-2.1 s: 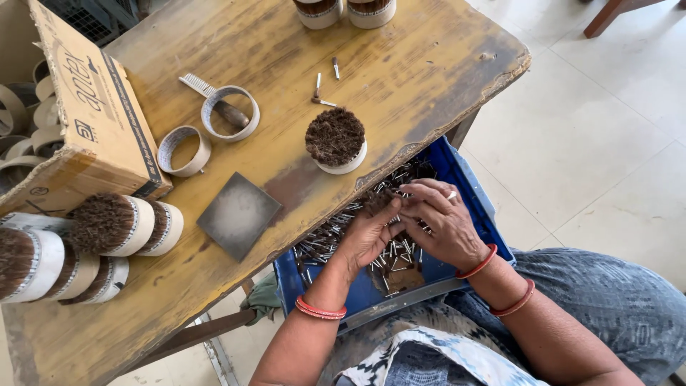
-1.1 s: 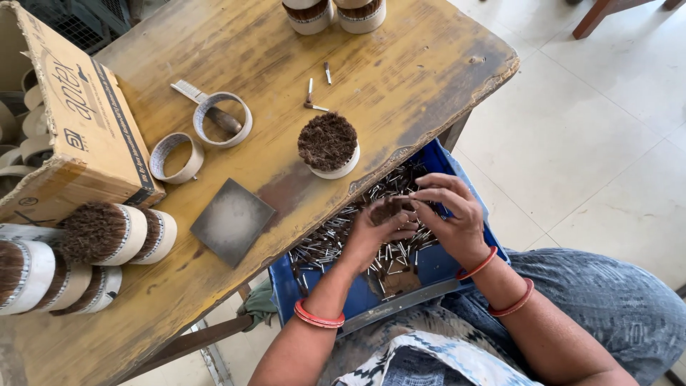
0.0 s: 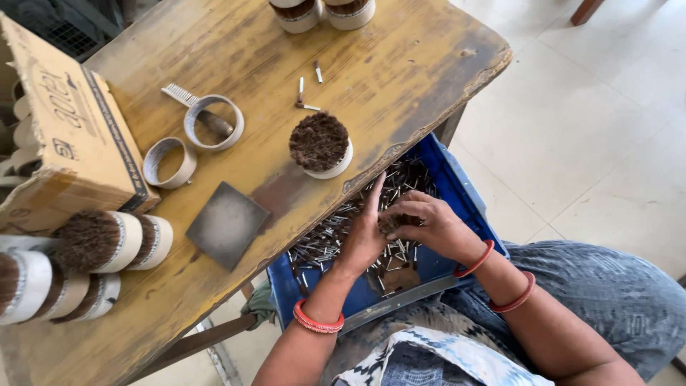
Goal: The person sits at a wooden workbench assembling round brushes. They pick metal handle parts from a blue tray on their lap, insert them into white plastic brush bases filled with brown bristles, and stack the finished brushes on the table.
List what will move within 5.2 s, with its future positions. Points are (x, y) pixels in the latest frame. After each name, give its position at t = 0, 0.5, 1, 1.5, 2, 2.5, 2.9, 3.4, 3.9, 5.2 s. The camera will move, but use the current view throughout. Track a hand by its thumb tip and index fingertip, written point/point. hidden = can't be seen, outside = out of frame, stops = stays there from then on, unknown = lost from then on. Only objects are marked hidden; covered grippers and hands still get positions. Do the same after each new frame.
round bundle of brown bristles in a white ring: (320, 146) (320, 146) (320, 146) (326, 141) (314, 139) (314, 133) (320, 132) (321, 133) (327, 136) (327, 136)
bunch of bristle tufts with metal ferrules: (394, 222) (396, 215) (404, 109) (382, 106) (382, 106) (382, 106) (382, 106) (373, 111) (376, 94) (330, 123)
left hand: (396, 229)/(382, 177) (396, 223)/(399, 203) (429, 112)/(388, 95) (349, 180)/(296, 88) (330, 176)/(296, 88) (337, 170)/(281, 79) (336, 165)/(279, 82) (327, 151)/(284, 84) (328, 144)/(290, 86) (293, 126)/(285, 83)
right hand: (392, 239)/(383, 215) (406, 213)/(403, 207) (409, 209)/(407, 204) (384, 214)/(382, 209) (327, 159)/(314, 152) (328, 147)/(317, 139) (372, 129)/(337, 81) (384, 116)/(369, 102) (382, 104)/(381, 97) (338, 118)/(333, 105)

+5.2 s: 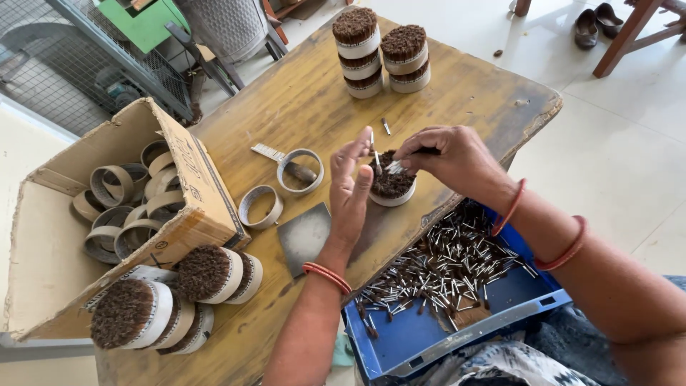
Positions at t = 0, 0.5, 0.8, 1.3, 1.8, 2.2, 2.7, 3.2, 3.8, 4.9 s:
round bundle of brown bristles in a white ring: (392, 180) (386, 180) (384, 180) (382, 180) (383, 176) (376, 184) (391, 185) (378, 183) (388, 183) (394, 185)
bunch of bristle tufts with metal ferrules: (399, 165) (415, 195) hidden hidden hidden hidden hidden hidden hidden hidden
left hand: (373, 167)/(363, 133) (407, 208)/(356, 137) (406, 213)/(360, 136) (406, 209)/(354, 136) (405, 201)/(336, 140) (399, 198)/(339, 143) (408, 214)/(350, 143) (395, 202)/(344, 139) (377, 191)/(334, 167) (421, 176)/(415, 172)
right hand: (409, 160)/(403, 149) (418, 199)/(410, 200) (405, 205)/(386, 200) (407, 192)/(388, 192) (389, 156)/(383, 148) (375, 227)/(359, 154) (381, 146)/(366, 119) (422, 199)/(402, 183) (461, 215)/(450, 202) (493, 228)/(486, 225)

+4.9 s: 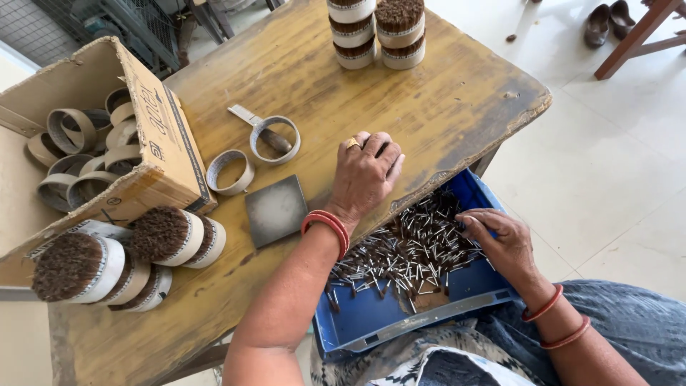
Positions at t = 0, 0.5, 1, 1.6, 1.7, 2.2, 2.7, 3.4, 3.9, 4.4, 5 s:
round bundle of brown bristles in a white ring: (372, 163) (359, 145) (359, 149) (358, 147) (359, 148) (365, 141) (371, 152) stops
left hand: (401, 157)/(395, 152) (333, 110)/(353, 112) (335, 111)/(357, 114) (333, 112)/(355, 115) (333, 113)/(355, 115) (362, 118)/(371, 115) (389, 251)/(351, 195) (412, 246)/(368, 224) (436, 256)/(428, 238) (432, 229)/(439, 231) (429, 226)/(442, 232)
right hand: (468, 220)/(461, 215) (406, 181)/(401, 164) (370, 182)/(379, 144) (389, 168)/(385, 142) (398, 161)/(387, 142) (431, 209)/(428, 200) (456, 263)/(451, 254) (455, 276)/(458, 271) (449, 253)/(444, 214) (445, 250)/(438, 236) (445, 254)/(437, 243)

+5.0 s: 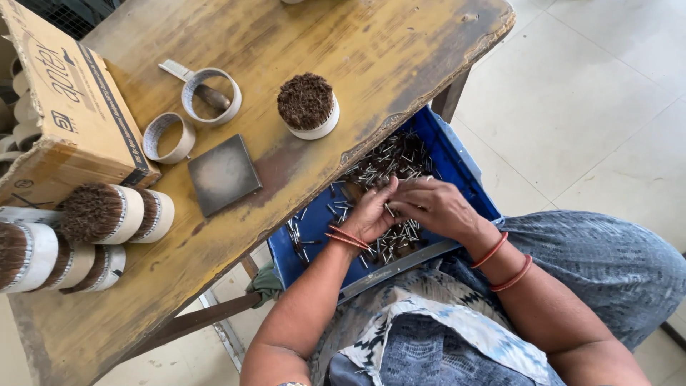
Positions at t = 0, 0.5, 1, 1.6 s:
handful of bristle tufts with metal ferrules: (392, 204) (401, 197) (395, 193) (388, 191)
left hand: (391, 177)/(406, 182) (396, 178)/(410, 184) (412, 200)/(413, 191) (386, 171)/(395, 174)
right hand: (404, 205)/(394, 195) (423, 185)/(413, 175) (398, 218)/(390, 175) (408, 203)/(391, 188)

